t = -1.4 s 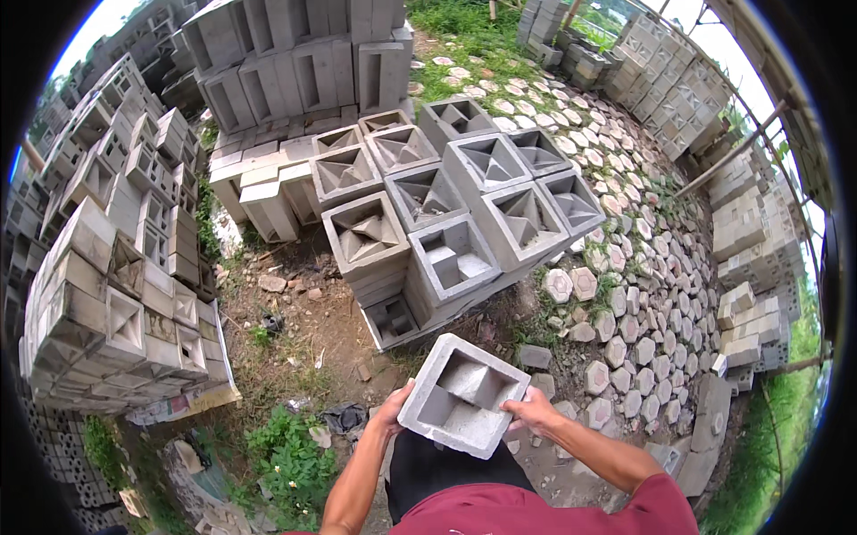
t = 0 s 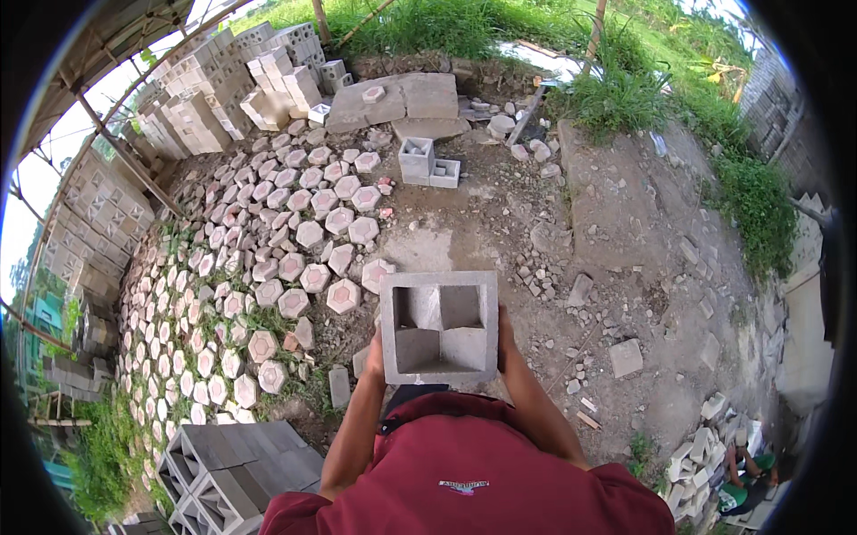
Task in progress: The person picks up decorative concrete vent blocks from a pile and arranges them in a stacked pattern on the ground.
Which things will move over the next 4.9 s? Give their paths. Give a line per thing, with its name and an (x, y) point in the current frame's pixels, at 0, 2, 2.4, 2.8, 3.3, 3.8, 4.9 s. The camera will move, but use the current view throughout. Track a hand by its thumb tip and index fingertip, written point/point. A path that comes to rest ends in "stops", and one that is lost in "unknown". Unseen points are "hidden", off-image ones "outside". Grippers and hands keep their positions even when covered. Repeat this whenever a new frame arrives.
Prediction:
light gray vent block with curved square pattern: (439, 328) (467, 100) (455, 92) (462, 113) (463, 163) (455, 170) (452, 172)
left hand: (382, 321)/(408, 323) (437, 95)/(446, 101) (429, 96)/(434, 100) (447, 125)/(451, 126) (452, 177)/(455, 177) (439, 180)/(445, 181) (436, 182)/(441, 182)
right hand: (501, 298)/(475, 298) (483, 87)/(474, 90) (463, 72)/(457, 83) (454, 97)/(455, 108) (452, 149)/(454, 157) (447, 156)/(447, 165) (442, 158)/(444, 166)

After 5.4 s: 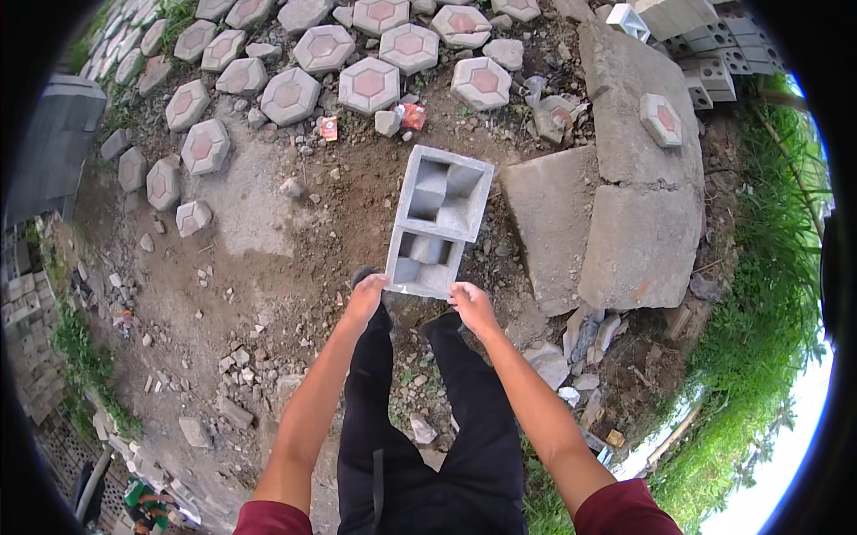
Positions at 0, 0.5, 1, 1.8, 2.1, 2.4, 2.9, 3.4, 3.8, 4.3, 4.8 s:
left hand: (383, 276)/(392, 279) (310, 442)/(327, 416) outside/(280, 534) (173, 507)/(171, 495) (98, 446)/(97, 434) (55, 409)/(54, 395) (33, 354)/(34, 344) unknown
right hand: (455, 284)/(451, 290) (451, 416)/(427, 412) (274, 519)/(280, 513) (122, 451)/(135, 452) (52, 388)/(61, 389) (33, 351)/(41, 356) unknown

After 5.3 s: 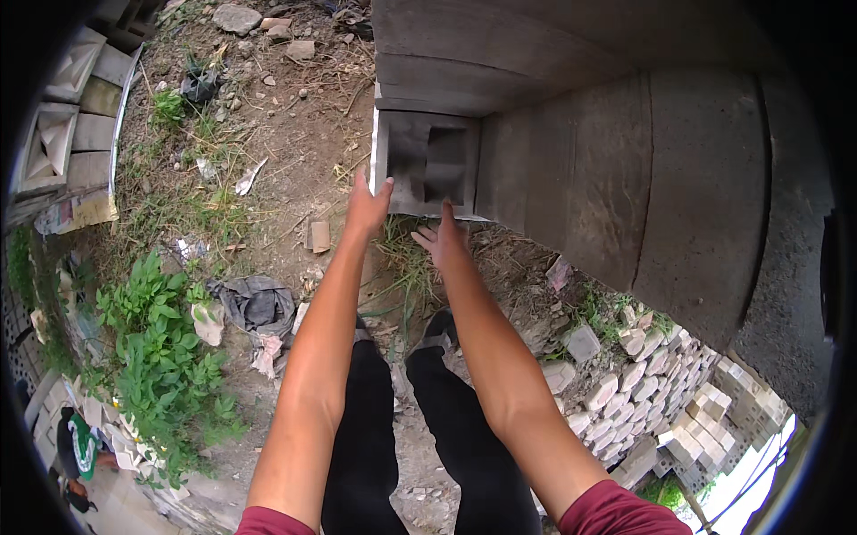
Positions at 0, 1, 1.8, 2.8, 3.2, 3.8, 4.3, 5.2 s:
darker gray vent block with curved square pattern: (428, 163) (380, 297) hidden outside outside outside outside (546, 517)
left hand: (381, 180)/(358, 170) (315, 362)/(287, 317) unknown
right hand: (435, 203)/(443, 215) (419, 348)/(437, 323) unknown

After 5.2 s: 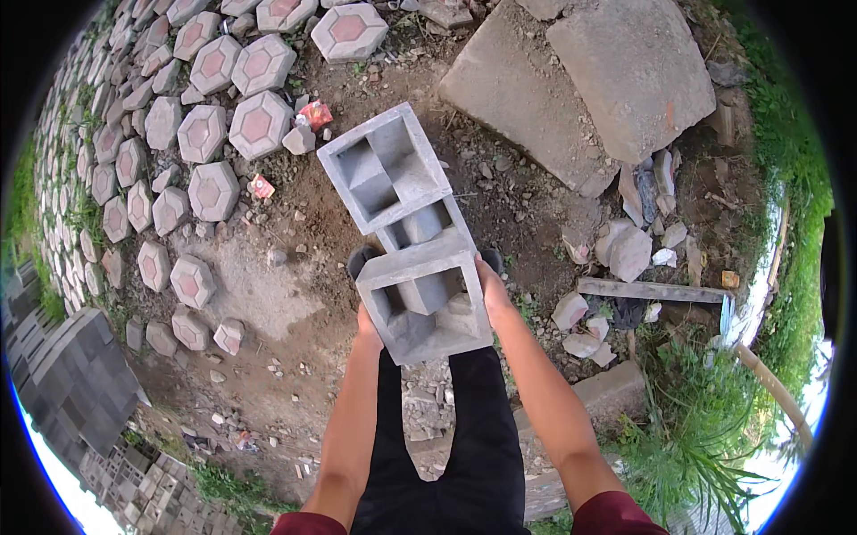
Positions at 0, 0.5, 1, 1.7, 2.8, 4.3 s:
darker gray vent block with curved square pattern: (424, 302) (431, 271) (433, 266) (436, 265) (434, 265) (409, 253)
left hand: (369, 286)/(387, 276) (377, 260)/(389, 253) (378, 256)/(391, 249) (380, 254)/(392, 247) (373, 260)/(385, 250) (271, 374)/(302, 350)
right hand: (478, 256)/(458, 259) (472, 218)/(461, 227) (469, 208)/(455, 227) (473, 211)/(461, 226) (472, 210)/(462, 217) (458, 327)/(442, 327)

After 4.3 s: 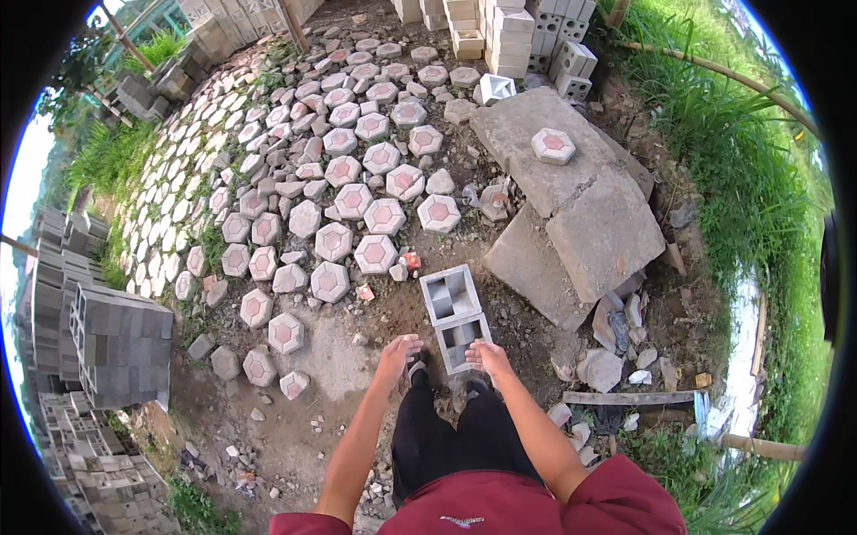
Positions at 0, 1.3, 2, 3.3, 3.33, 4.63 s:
left hand: (407, 336)/(417, 337) outside (191, 498)/(193, 490) (118, 418)/(122, 414) (117, 415)/(121, 411) (96, 349)/(99, 351)
right hand: (478, 341)/(471, 347) (271, 499)/(279, 502) (172, 456)/(179, 462) (108, 387)/(115, 389) (106, 382)/(115, 385) (98, 345)/(108, 335)

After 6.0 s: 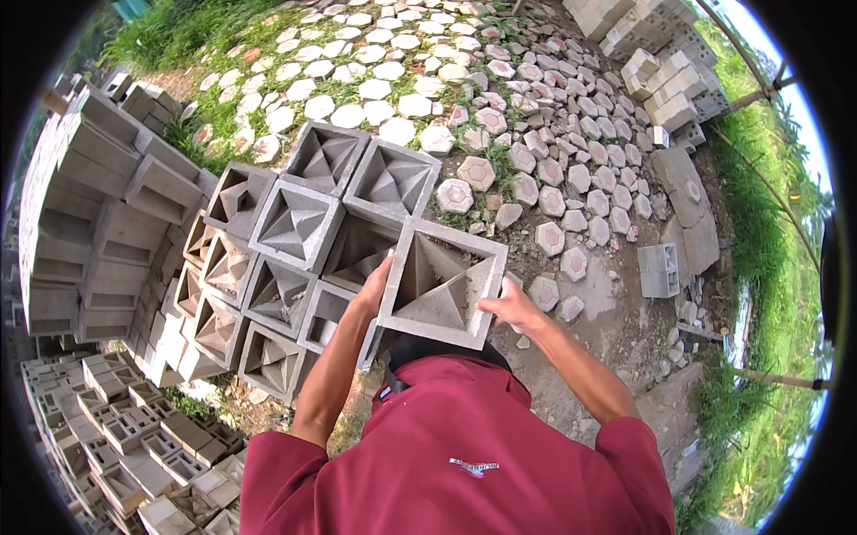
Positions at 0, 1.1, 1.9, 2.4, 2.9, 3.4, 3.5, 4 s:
gray vent block with triangular star pattern: (443, 284) (622, 427) (684, 407) (706, 383) (716, 347) (724, 288) (725, 282) (714, 262)
left hand: (386, 254)/(407, 258) (602, 362)/(597, 369) (674, 365)/(667, 374) (695, 350)/(689, 359) (702, 316)/(697, 324) (700, 264)/(694, 272) (701, 257)/(695, 265) (687, 241)/(683, 248)
right hand: (474, 304)/(478, 283) (613, 426)/(607, 411) (667, 425)/(666, 413) (691, 393)/(689, 383) (699, 354)/(695, 345) (706, 308)/(700, 299) (705, 302)/(699, 293) (699, 286)/(692, 277)

